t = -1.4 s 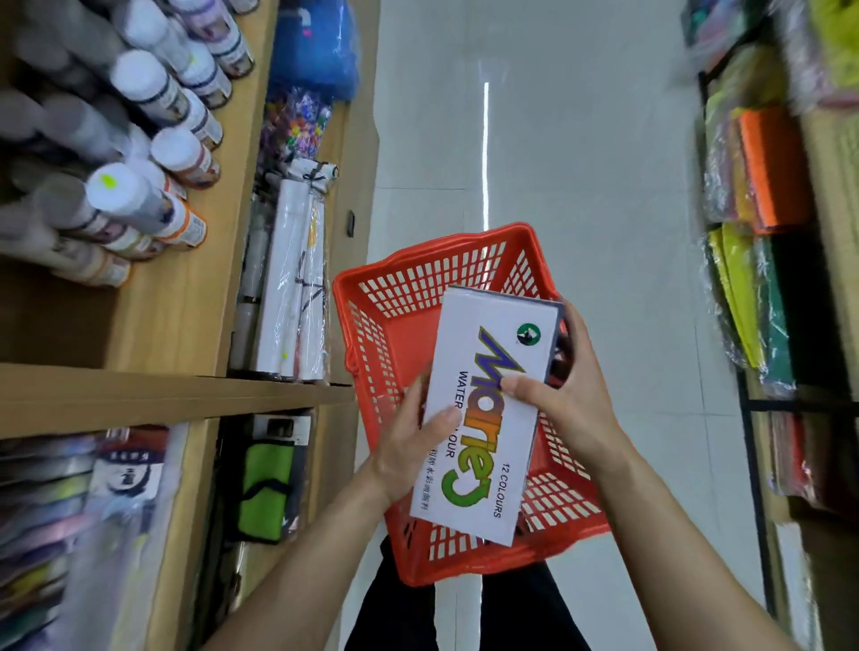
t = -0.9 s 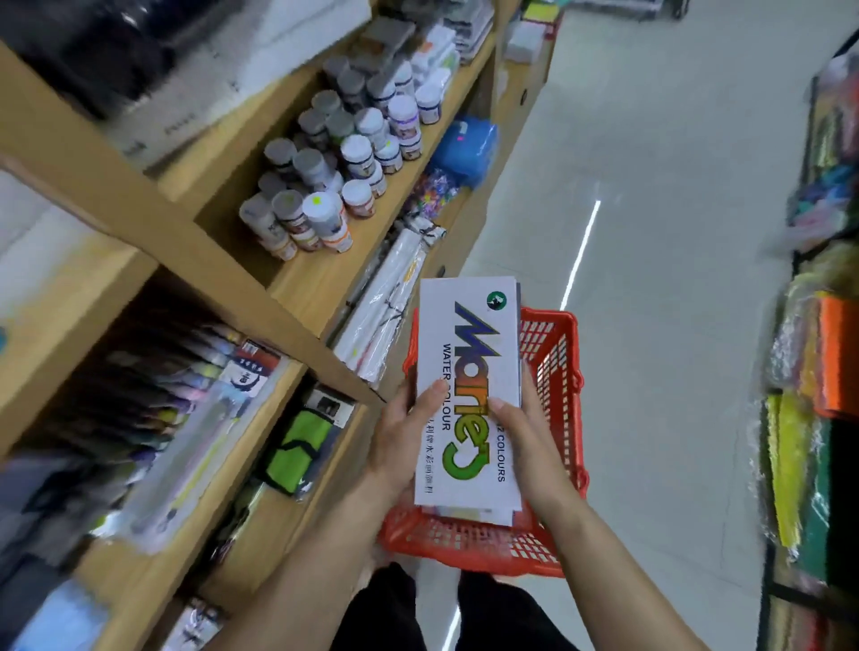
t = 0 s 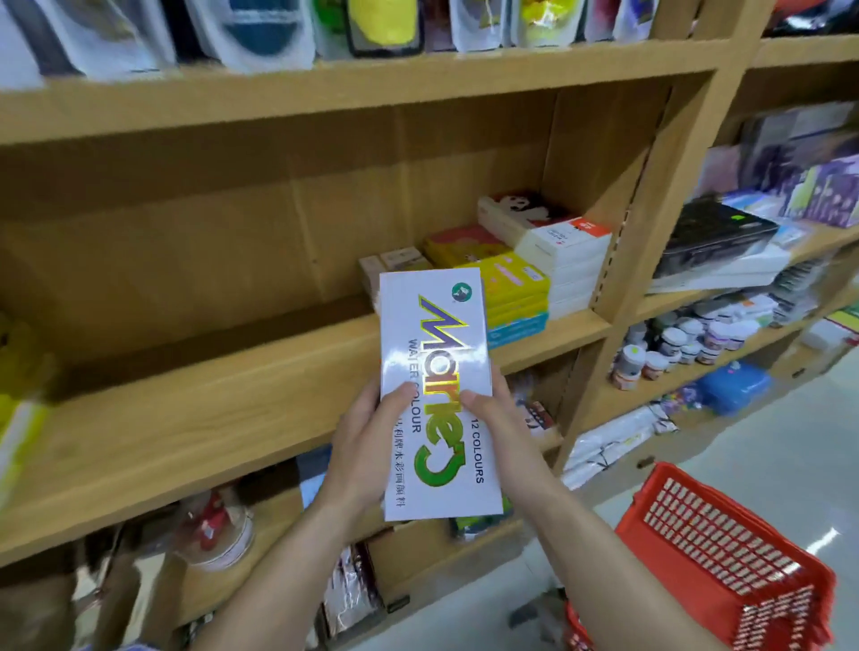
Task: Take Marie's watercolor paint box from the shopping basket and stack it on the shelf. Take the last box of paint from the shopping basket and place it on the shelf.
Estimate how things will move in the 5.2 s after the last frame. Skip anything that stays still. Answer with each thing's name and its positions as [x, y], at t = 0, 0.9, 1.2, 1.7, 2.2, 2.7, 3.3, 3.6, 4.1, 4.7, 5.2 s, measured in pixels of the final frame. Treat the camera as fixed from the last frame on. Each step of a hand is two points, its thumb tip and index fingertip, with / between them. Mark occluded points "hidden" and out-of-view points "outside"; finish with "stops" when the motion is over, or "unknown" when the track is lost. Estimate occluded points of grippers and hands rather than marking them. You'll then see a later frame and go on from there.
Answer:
stack of Marie's watercolor paint boxes: [439, 392] [312, 357] [320, 353] [348, 314] stops
square paint box with colorful abstract print: hidden hidden hidden hidden hidden [627, 638] [627, 638] [630, 638] [646, 625] [707, 510] [428, 429]
left hand: [410, 391]/[422, 382] [275, 388]/[269, 366] [328, 440]/[293, 375] [364, 385]/[327, 331] [362, 387]/[326, 340] [503, 522]/[493, 503] [617, 562]/[599, 527] [619, 572]/[607, 540] [622, 571]/[606, 541] [664, 512]/[636, 474] [375, 474]/[337, 429]
right hand: [456, 399]/[455, 353] [352, 360]/[360, 343] [352, 423]/[362, 372] [396, 374]/[405, 366] [395, 370]/[411, 369] [583, 497]/[595, 495] [684, 650]/[705, 648] [642, 641]/outside [669, 619]/[686, 626] [785, 497]/[777, 484] [494, 424]/[493, 361]

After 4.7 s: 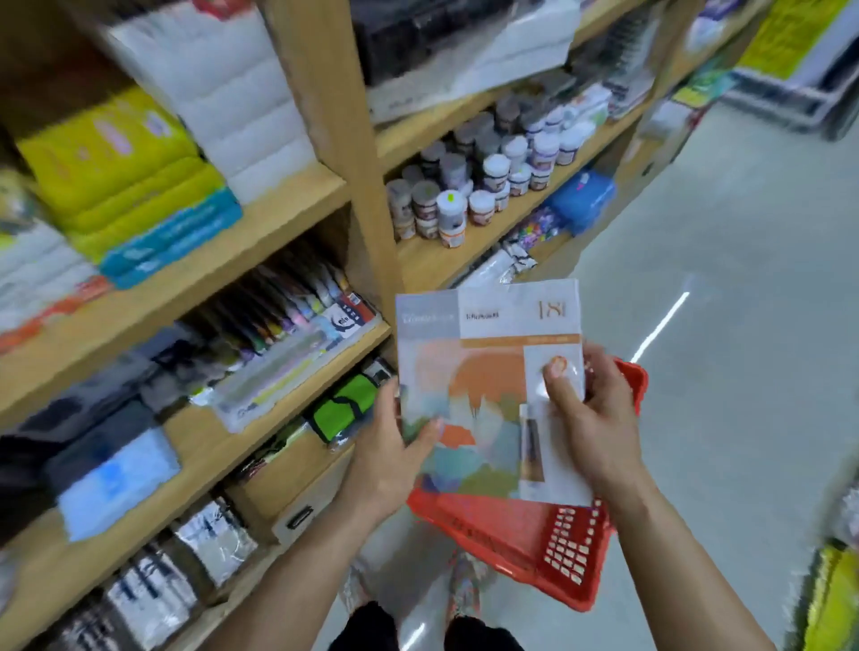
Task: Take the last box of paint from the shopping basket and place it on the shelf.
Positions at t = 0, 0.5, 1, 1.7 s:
square paint box with colorful abstract print: [493, 391] [11, 459] outside outside
left hand: [439, 415]/[413, 376] outside outside outside
right hand: [552, 366]/[547, 349] [37, 450]/outside outside outside

